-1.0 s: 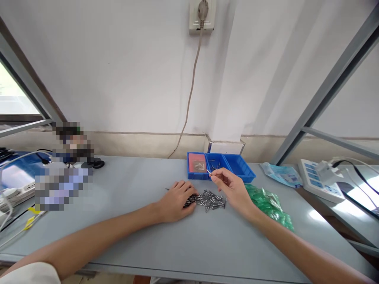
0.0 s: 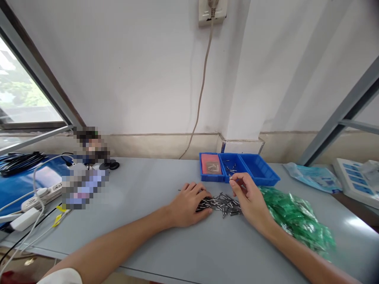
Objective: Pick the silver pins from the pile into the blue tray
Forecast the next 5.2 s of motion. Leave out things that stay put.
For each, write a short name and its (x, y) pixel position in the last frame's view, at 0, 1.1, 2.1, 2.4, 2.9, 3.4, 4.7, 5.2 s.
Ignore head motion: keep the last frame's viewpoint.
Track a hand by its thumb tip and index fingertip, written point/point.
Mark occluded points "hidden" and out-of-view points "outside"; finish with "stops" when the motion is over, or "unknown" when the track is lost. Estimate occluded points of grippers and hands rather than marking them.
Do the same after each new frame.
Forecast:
silver pin: (233, 179) (227, 180) (222, 186) (225, 183) (231, 176) (228, 180) (230, 175) (229, 178)
right hand: (232, 181)/(231, 181) (230, 181)/(225, 184) (225, 188)/(226, 192) (228, 184)/(227, 187) (233, 178)/(229, 180) (229, 183)/(231, 185) (234, 179)/(229, 181) (231, 181)/(230, 182)

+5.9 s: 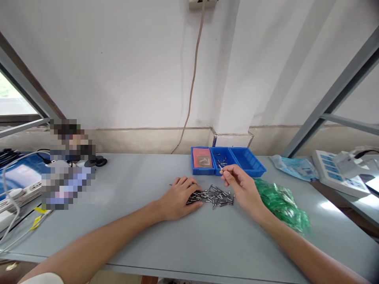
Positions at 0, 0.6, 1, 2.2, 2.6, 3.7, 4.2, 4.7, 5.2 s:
silver pin: (221, 168) (224, 168) (220, 173) (223, 168) (221, 172) (216, 176) (223, 165) (223, 164) (227, 189)
right hand: (224, 171)/(222, 174) (224, 172)/(222, 175) (221, 176)/(222, 177) (223, 172)/(224, 175) (222, 174)/(225, 177) (220, 177)/(220, 179) (225, 167)/(223, 175) (228, 163)/(222, 169) (210, 190)/(211, 190)

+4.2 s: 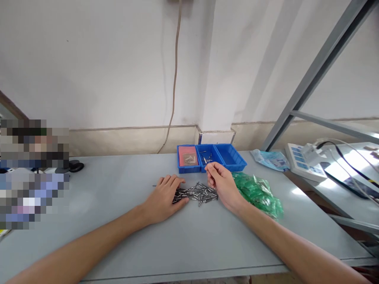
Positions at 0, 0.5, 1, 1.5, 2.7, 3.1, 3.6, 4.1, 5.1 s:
silver pin: (206, 162) (206, 160) (210, 185) (215, 210) (194, 205) (194, 205) (194, 205) hidden hidden
left hand: (188, 198)/(186, 185) (188, 198)/(187, 187) (188, 198)/(186, 192) (188, 199)/(186, 192) (193, 211)/(188, 191) (189, 200)/(187, 192) (191, 204)/(188, 192) (189, 200)/(188, 191) (188, 199)/(193, 190)
right hand: (208, 164)/(207, 171) (211, 160)/(206, 165) (195, 186)/(197, 187) (199, 176)/(199, 180) (203, 175)/(201, 176) (202, 177)/(199, 176) (203, 179)/(197, 173) (203, 177)/(198, 171) (203, 175)/(198, 178)

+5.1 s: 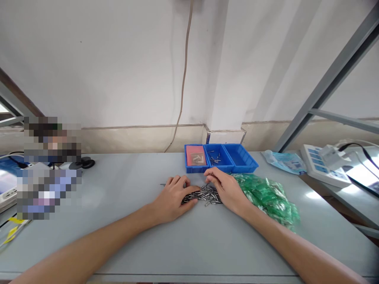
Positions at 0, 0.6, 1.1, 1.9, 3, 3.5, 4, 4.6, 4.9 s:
silver pin: (208, 182) (209, 181) (213, 171) (209, 171) (210, 169) (215, 164) (214, 169) (217, 164) (214, 165)
left hand: (196, 199)/(201, 190) (196, 199)/(201, 191) (200, 206)/(198, 188) (201, 207)/(197, 188) (197, 202)/(197, 188) stops
right hand: (211, 175)/(206, 179) (210, 176)/(206, 180) (213, 172)/(212, 170) (212, 172)/(211, 174) (212, 171)/(212, 172) (216, 166)/(212, 170) (216, 170)/(215, 171) (219, 165)/(214, 169) (216, 167)/(212, 170)

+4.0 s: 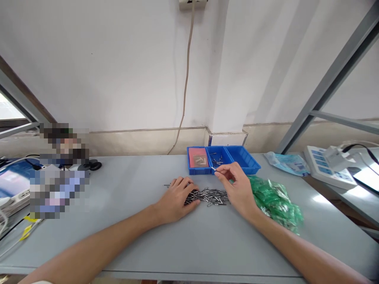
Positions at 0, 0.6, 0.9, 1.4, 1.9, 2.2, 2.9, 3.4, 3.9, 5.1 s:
silver pin: (216, 170) (219, 166) (216, 167) (221, 165) (223, 162) (220, 165) (220, 166) (217, 168) (213, 171) (210, 174)
right hand: (218, 172)/(217, 172) (221, 167)/(216, 171) (218, 168)/(215, 172) (223, 166)/(220, 169) (225, 165)/(223, 166) (222, 168)/(222, 168) (221, 167)/(217, 170) (219, 170)/(218, 170) (216, 173)/(215, 174) (216, 175)/(215, 178)

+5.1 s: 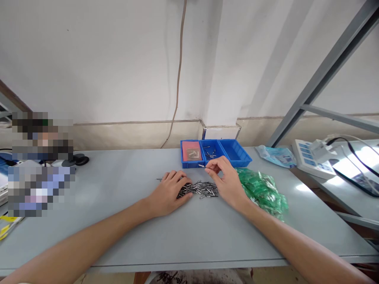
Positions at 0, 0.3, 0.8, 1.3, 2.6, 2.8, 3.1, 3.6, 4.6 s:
silver pin: (203, 166) (201, 169) (209, 161) (211, 159) (209, 164) (209, 165) (209, 166) (207, 163) (213, 157)
right hand: (209, 168)/(208, 170) (206, 169)/(207, 171) (211, 163)/(209, 168) (212, 161)/(211, 166) (207, 166)/(212, 168) (207, 167)/(213, 168) (207, 167)/(214, 169) (209, 164)/(206, 165) (212, 160)/(213, 162)

